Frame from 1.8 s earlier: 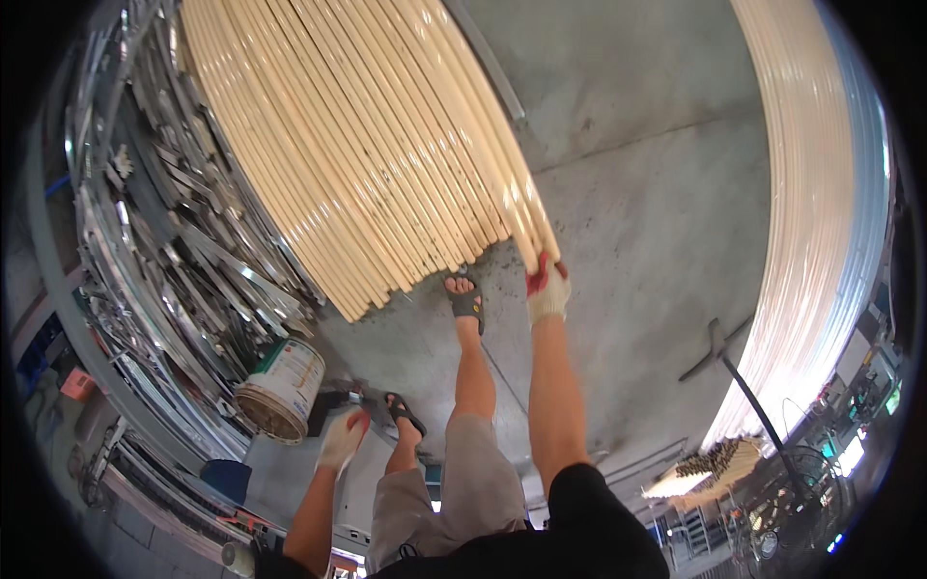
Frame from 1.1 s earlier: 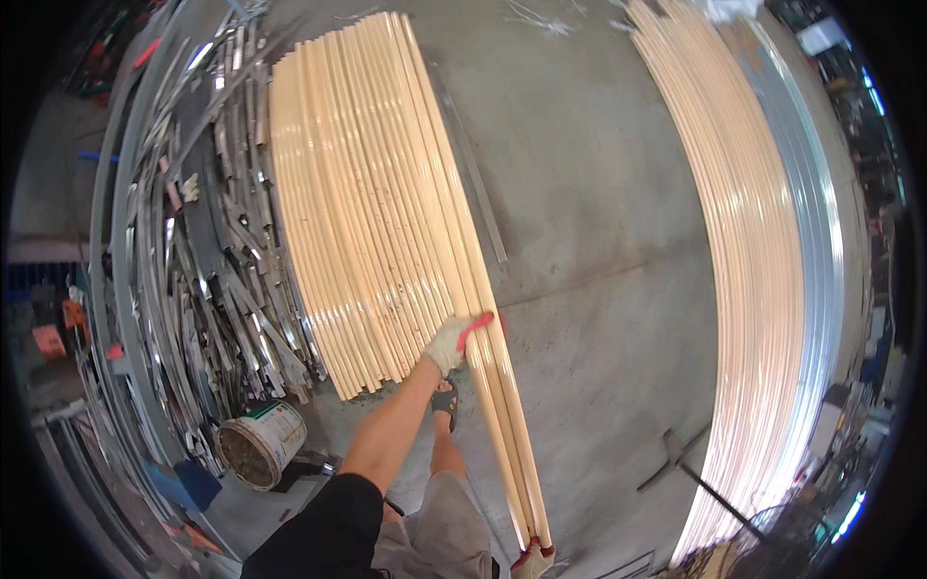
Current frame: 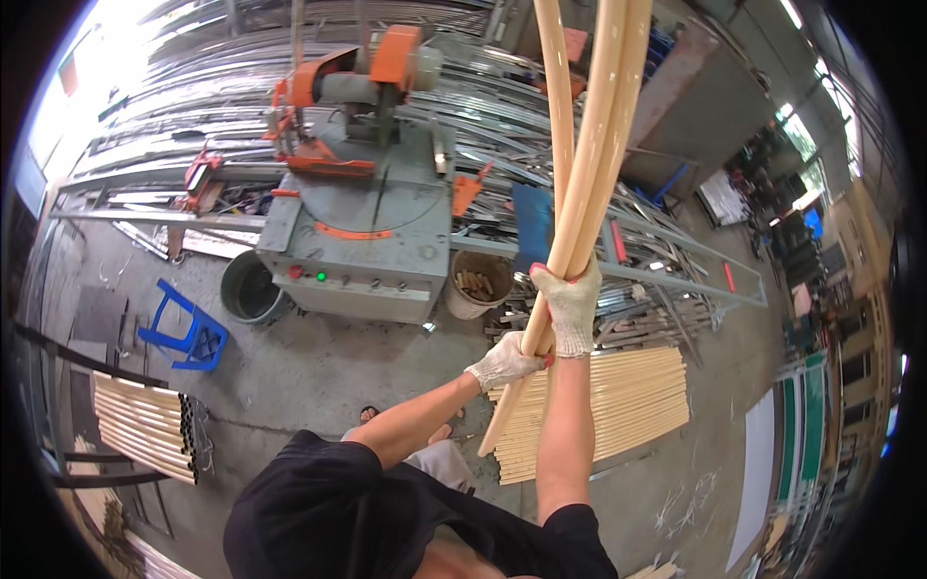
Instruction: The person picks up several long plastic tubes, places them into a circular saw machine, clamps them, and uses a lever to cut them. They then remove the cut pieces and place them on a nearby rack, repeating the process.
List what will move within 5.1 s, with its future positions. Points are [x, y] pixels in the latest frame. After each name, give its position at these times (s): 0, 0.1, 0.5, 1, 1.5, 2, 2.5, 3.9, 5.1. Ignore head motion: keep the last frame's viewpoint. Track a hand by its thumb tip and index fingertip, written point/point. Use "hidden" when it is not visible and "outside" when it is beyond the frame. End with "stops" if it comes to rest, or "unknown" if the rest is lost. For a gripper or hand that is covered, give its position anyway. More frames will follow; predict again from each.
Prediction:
bundle of long cream tubes: [582, 217] [542, 190] [305, 282] [372, 262] [339, 215] [358, 206] [344, 211] [316, 204] [309, 187]
left hand: [550, 364]/[546, 352] [532, 356]/[526, 348] [90, 264]/[115, 232] [196, 272]/[209, 270] [235, 200]/[244, 199] [270, 177]/[277, 180] [266, 186]/[270, 190] [245, 179]/[251, 185] [243, 176]/[251, 186]
right hand: [534, 266]/[561, 245] [492, 260]/[525, 229] [356, 322]/[361, 277] [410, 278]/[402, 255] [425, 220]/[420, 201] [431, 216]/[442, 194] [381, 215]/[390, 185] [344, 199]/[354, 184] [336, 264]/[343, 273]

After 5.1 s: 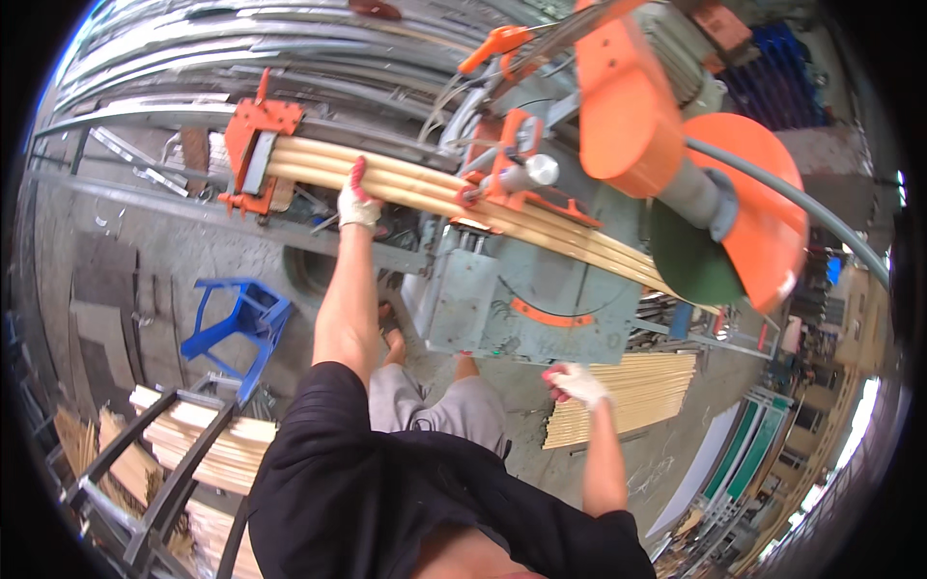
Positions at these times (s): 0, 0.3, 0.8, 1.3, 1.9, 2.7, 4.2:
bundle of long cream tubes: [492, 213] [557, 234] stops
orange circular saw head with lever: [695, 181] [720, 210] [739, 342] [702, 365] [687, 343] [664, 316] [647, 299]
left hand: [359, 159]/[363, 160] [300, 194]/[314, 194] [321, 376]/[326, 383] [648, 550]/[676, 544] [649, 543]/[670, 538] [650, 548]/[660, 547] [626, 539]/[639, 537]

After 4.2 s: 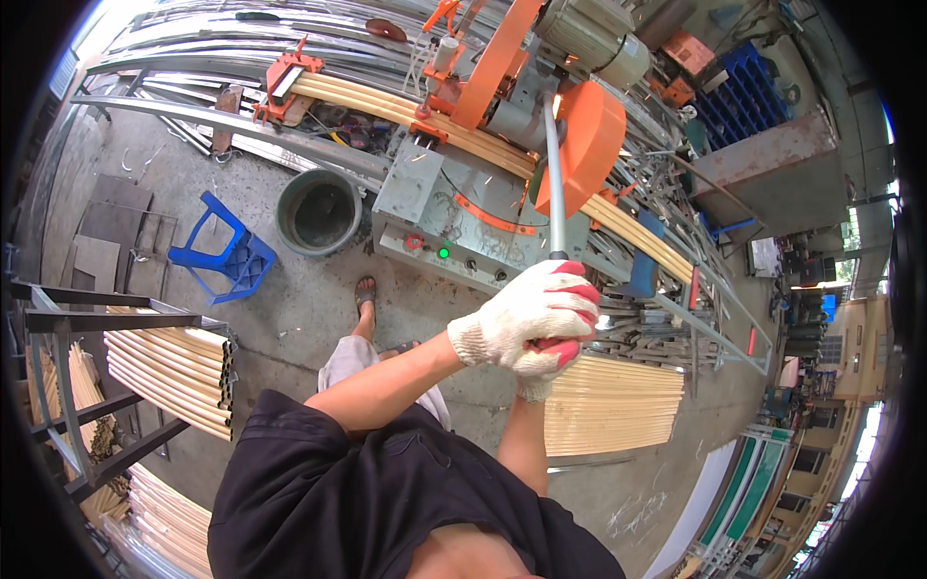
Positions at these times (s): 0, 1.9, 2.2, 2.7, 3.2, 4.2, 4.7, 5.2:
bundle of cut cream tubes: hidden [417, 119] [414, 126] [421, 128] [397, 123] [250, 297] [291, 466] [185, 382]
orange circular saw head with lever: [543, 127] hidden [573, 58] stops
left hand: [570, 350]/[586, 337] [378, 114]/[390, 99] [373, 121]/[393, 100] [367, 121]/[388, 100] [348, 118]/[362, 103] [272, 304]/[264, 303] [326, 498]/[307, 503] [212, 390]/[209, 403]

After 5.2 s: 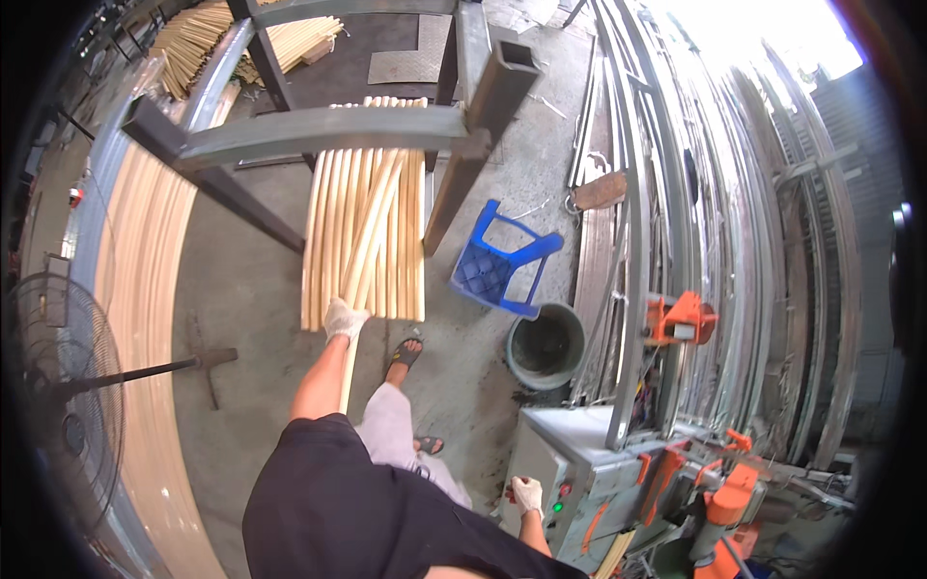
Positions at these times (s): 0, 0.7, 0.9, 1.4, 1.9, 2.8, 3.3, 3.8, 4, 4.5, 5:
bundle of long cream tubes: [614, 554] [614, 554] [614, 554] [614, 554] outside [619, 542] [650, 460] [654, 435] [652, 436] [646, 440] [653, 447]
bundle of cut cream tubes: [362, 268] [393, 195] [387, 212] hidden hidden hidden hidden hidden hidden hidden hidden
left hand: [367, 314]/[344, 303] [412, 231]/[387, 220] [411, 259]/[395, 234] [522, 467]/[545, 463] [606, 544]/[621, 546] [630, 496]/[644, 495] [658, 391]/[673, 391] [658, 378]/[682, 378] [653, 407]/[677, 406] [655, 405]/[667, 403] [660, 405]/[678, 405]
right hand: [513, 481]/[510, 482] [498, 461]/[494, 465] [495, 469]/[490, 477] [401, 537]/[390, 537] [428, 529]/[423, 524] [447, 540]/[440, 536] [472, 515]/[465, 514] [499, 510]/[492, 510] [507, 501]/[500, 501] [510, 525]/[502, 528] [525, 526]/[520, 529]

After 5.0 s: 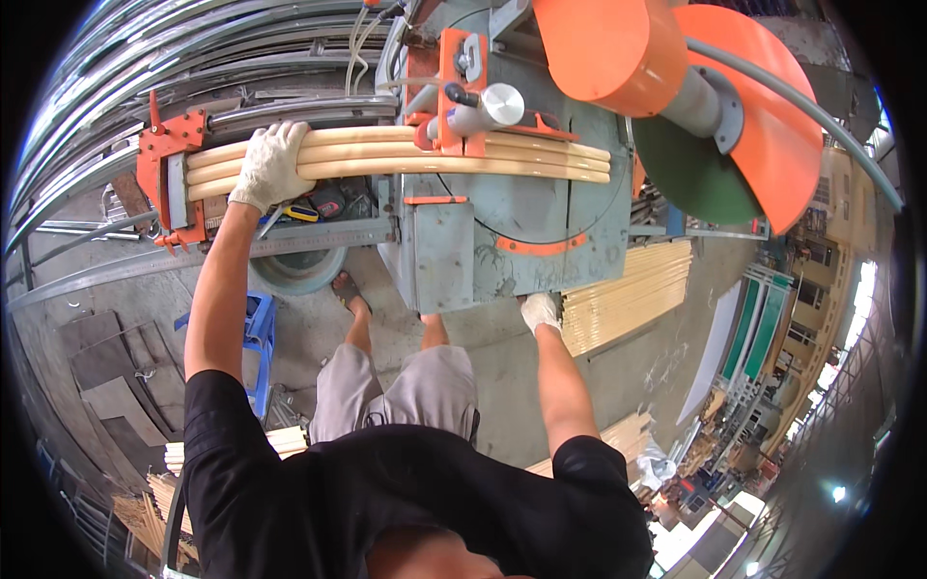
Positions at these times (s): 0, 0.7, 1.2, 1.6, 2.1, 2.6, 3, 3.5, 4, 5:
bundle of long cream tubes: [398, 151] [386, 149] [423, 140] stops
orange circular saw head with lever: [702, 94] [702, 94] [720, 111] [754, 359] [736, 354] [707, 323] [686, 296] [681, 266] [670, 254] [642, 203]
left hand: [307, 173]/[307, 128] [296, 179]/[292, 128] [302, 398]/[274, 380] [372, 415]/[346, 394] [698, 482]/[728, 470] [691, 473]/[711, 465] [689, 476]/[707, 465] [684, 477]/[703, 469] [676, 475]/[697, 465] [655, 470]/[676, 458]
right hand: [520, 294]/[526, 293] [652, 282]/[646, 280] unknown

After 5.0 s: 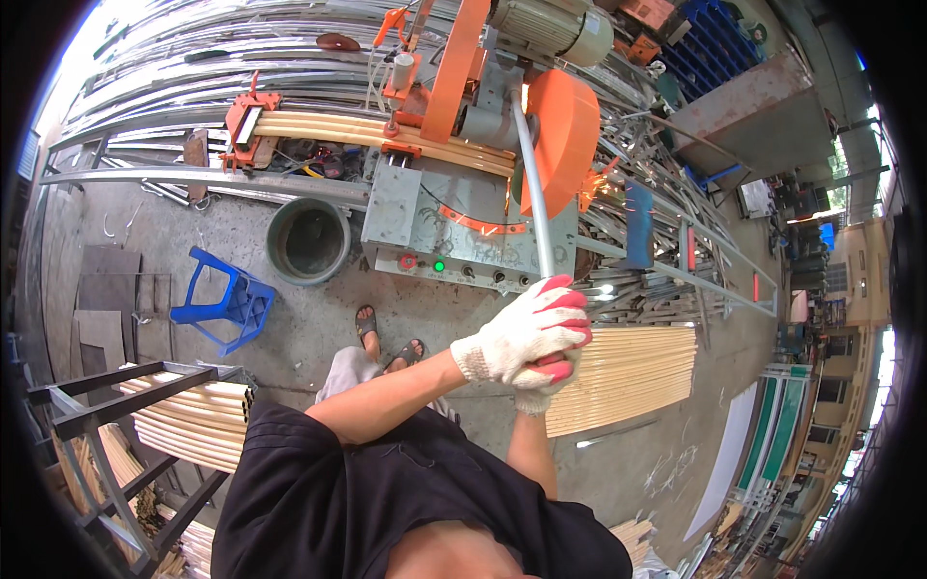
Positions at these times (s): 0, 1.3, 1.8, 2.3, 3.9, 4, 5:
bundle of long cream tubes: [398, 138] [398, 138] [398, 138] [398, 138] [230, 304] [234, 302] [290, 496]
short cream tube offcuts: hidden [522, 167] [565, 203] hidden hidden hidden hidden
orange circular saw head with lever: [514, 127] hidden hidden [539, 57] stops
right hand: [555, 343]/[548, 324] [532, 201]/[541, 173] [570, 214]/[573, 202] [579, 236]/[583, 239] [438, 332]/[446, 335] [440, 332]/[447, 334] [422, 330]/[427, 331]

